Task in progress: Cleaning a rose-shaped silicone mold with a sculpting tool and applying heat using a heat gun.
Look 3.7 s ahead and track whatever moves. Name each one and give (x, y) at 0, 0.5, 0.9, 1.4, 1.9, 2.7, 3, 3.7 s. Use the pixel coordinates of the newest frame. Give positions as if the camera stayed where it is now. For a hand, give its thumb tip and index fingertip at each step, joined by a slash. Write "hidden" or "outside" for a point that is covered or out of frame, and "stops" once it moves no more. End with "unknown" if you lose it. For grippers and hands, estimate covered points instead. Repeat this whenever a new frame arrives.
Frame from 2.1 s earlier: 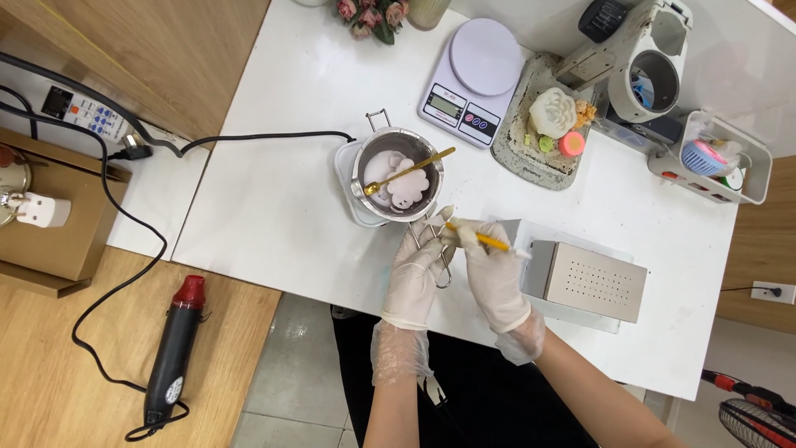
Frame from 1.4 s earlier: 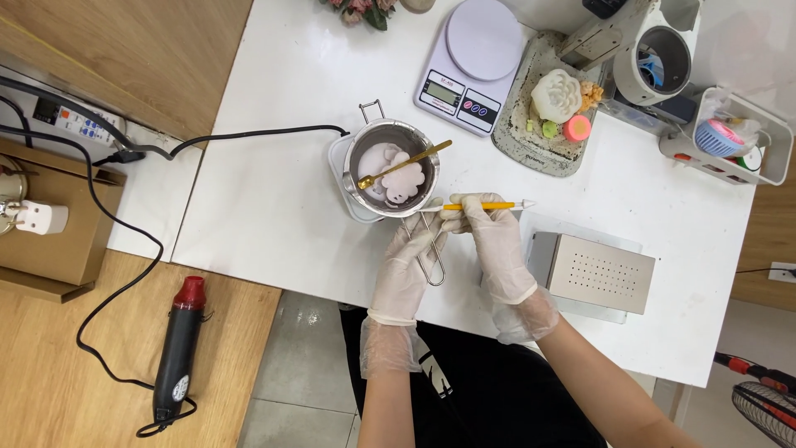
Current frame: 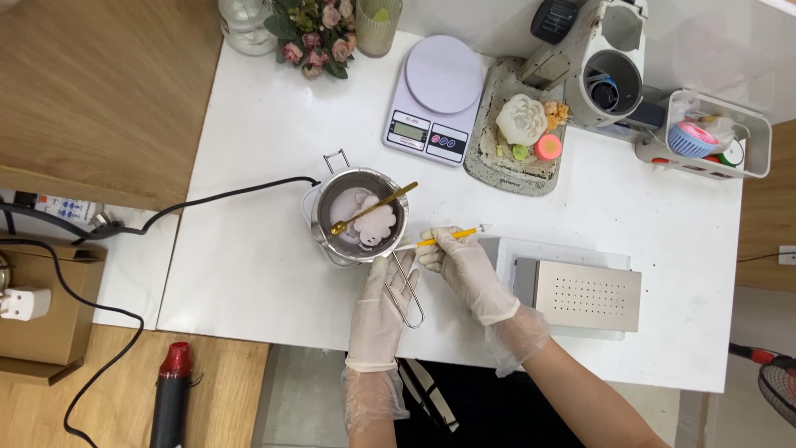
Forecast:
yellow sculpting tool: (445, 238) (438, 247) (439, 247) (442, 232) (418, 232) (427, 250) (418, 257) (416, 226)
left hand: (374, 259)/(392, 241) (374, 252)/(390, 235) (366, 251)/(387, 235) (366, 258)/(385, 240) (365, 262)/(383, 240) (366, 267)/(384, 243) (361, 262)/(380, 242) (370, 281)/(401, 271)
right hand: (440, 229)/(423, 235) (435, 240)/(419, 246) (422, 246)/(415, 245) (429, 230)/(422, 233) (394, 232)/(402, 242) (405, 245)/(413, 250) (399, 254)/(412, 269) (406, 215)/(399, 223)

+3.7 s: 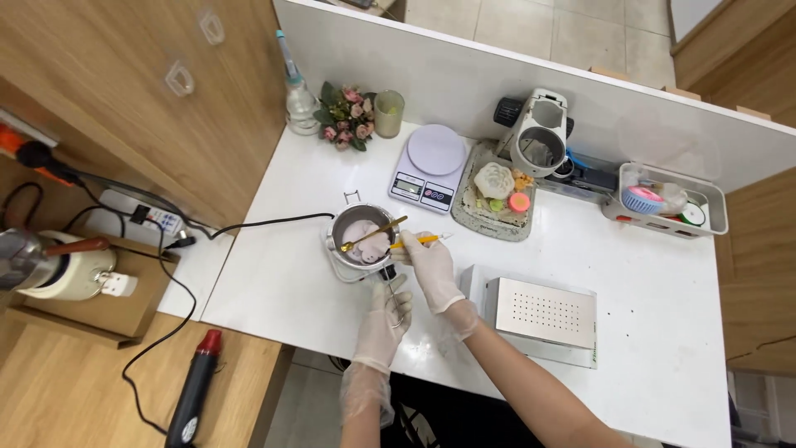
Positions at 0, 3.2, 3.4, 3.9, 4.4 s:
yellow sculpting tool: (417, 241) hidden (449, 374) (431, 274) (412, 262)
left hand: (378, 281)/(404, 278) (219, 358)/(236, 322) (284, 339)/(296, 326) (371, 289)/(374, 276) (375, 268)/(373, 253)

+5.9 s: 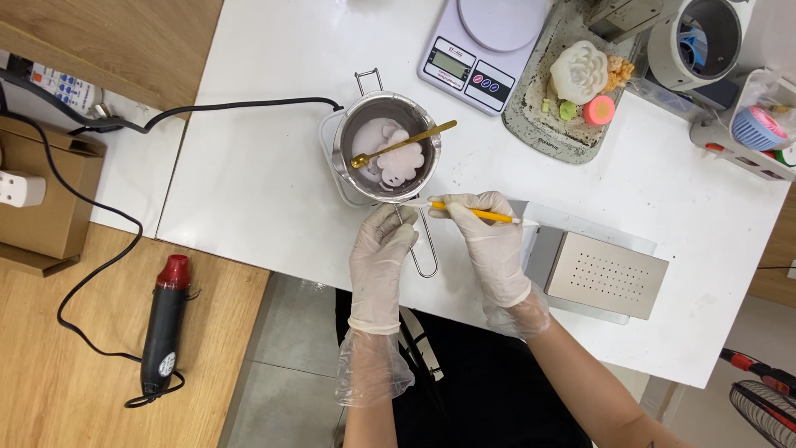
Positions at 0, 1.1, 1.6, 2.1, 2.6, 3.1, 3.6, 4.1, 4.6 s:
yellow sculpting tool: (473, 213) (486, 205) (507, 218) (442, 169) (446, 161) (445, 231) (433, 282) (422, 279) (422, 273)
left hand: (410, 231)/(401, 205) (388, 200)/(387, 203) (343, 213)/(348, 206) (329, 163)/(383, 153) (327, 183)/(378, 170) (380, 231)/(380, 208) (399, 244)/(391, 211) (403, 239)/(391, 206) (410, 237)/(396, 206)
right hand: (454, 204)/(461, 206) (473, 192)/(469, 194) (498, 205)/(489, 203) (426, 163)/(424, 165) (429, 159)/(432, 156) (418, 230)/(417, 227) (411, 273)/(410, 262) (400, 267)/(401, 259) (400, 259)/(401, 251)

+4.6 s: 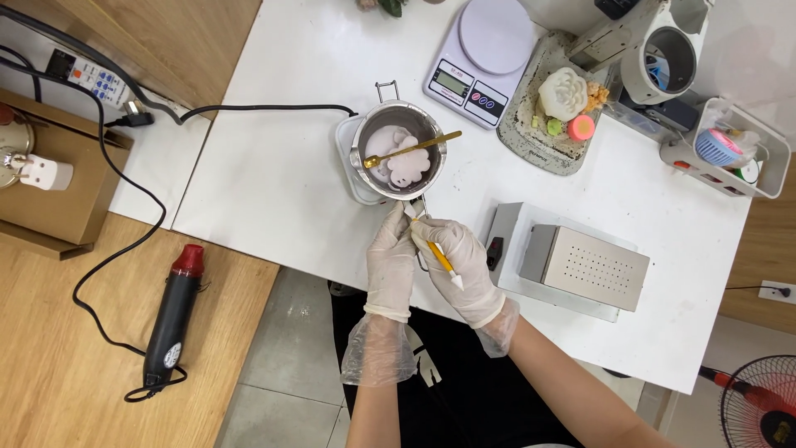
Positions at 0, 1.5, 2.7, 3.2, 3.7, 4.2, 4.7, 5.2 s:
yellow sculpting tool: (435, 253) (435, 257) (451, 231) (450, 238) (452, 226) (453, 219) (420, 170) (402, 173)
left hand: (418, 227)/(406, 198) (395, 219)/(407, 200) (405, 231)/(404, 205) (405, 228)/(405, 204) (406, 230)/(406, 205) (405, 231)/(404, 206) (398, 227)/(398, 201) (399, 221)/(401, 199)
right hand: (413, 241)/(417, 231) (415, 249)/(417, 239) (433, 235)/(428, 223) (432, 238)/(426, 225) (437, 228)/(432, 221) (435, 221)/(429, 214) (400, 182)/(400, 180) (381, 188)/(385, 180)

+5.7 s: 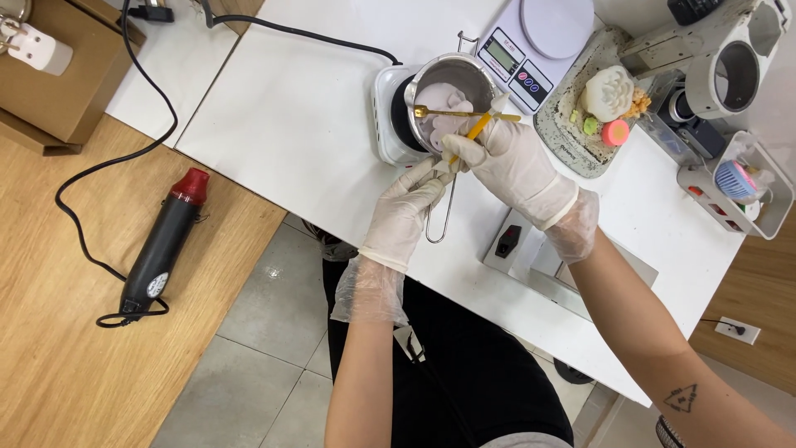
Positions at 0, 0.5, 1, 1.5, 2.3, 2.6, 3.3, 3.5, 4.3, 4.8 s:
yellow sculpting tool: (470, 136) (486, 133) (490, 133) (504, 148) (534, 196) (544, 202) (589, 212) (582, 202) (510, 127) (514, 119)
steel melting pot with wire handle: (451, 105) (448, 102) (448, 106) (449, 108) (428, 105) stops
left hand: (432, 185)/(436, 164) (429, 184)/(432, 162) (427, 183)/(431, 162) (428, 174)/(436, 162) (430, 159)/(426, 158) (426, 155)/(420, 155) (392, 157)/(387, 151) (378, 135)/(390, 130) (391, 68)/(445, 96) (403, 72)/(440, 89)
right hand: (447, 139)/(446, 143) (461, 137)/(460, 149) (469, 132)/(462, 144) (488, 145)/(473, 158) (528, 183)/(505, 191) (538, 189)/(517, 195) (592, 197)/(557, 200) (585, 186)/(551, 189) (491, 118)/(481, 112) (493, 113)/(481, 108)

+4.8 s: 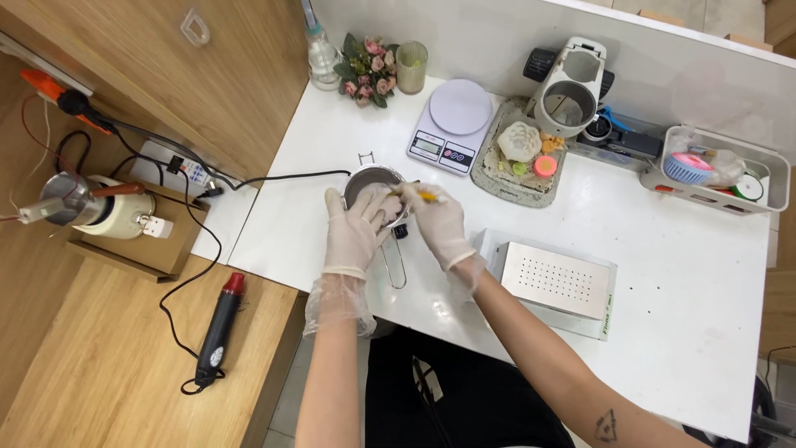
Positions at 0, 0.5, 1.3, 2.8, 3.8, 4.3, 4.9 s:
yellow sculpting tool: (420, 194) (413, 184) (454, 213) (578, 221) (527, 128) (523, 132) (489, 172)
white rose-shaped silicone mold: (519, 141) (519, 141) (519, 141) (519, 141) (520, 141) (519, 149) (475, 197)
left hand: (329, 193)/(375, 191) (331, 194)/(377, 194) (328, 231)/(387, 217) unknown
right hand: (399, 196)/(397, 195) (393, 189)/(392, 189) (438, 205)/(429, 210) (550, 223)/(559, 238) (511, 165)/(539, 108) (513, 156)/(525, 139) (465, 206)/(492, 186)

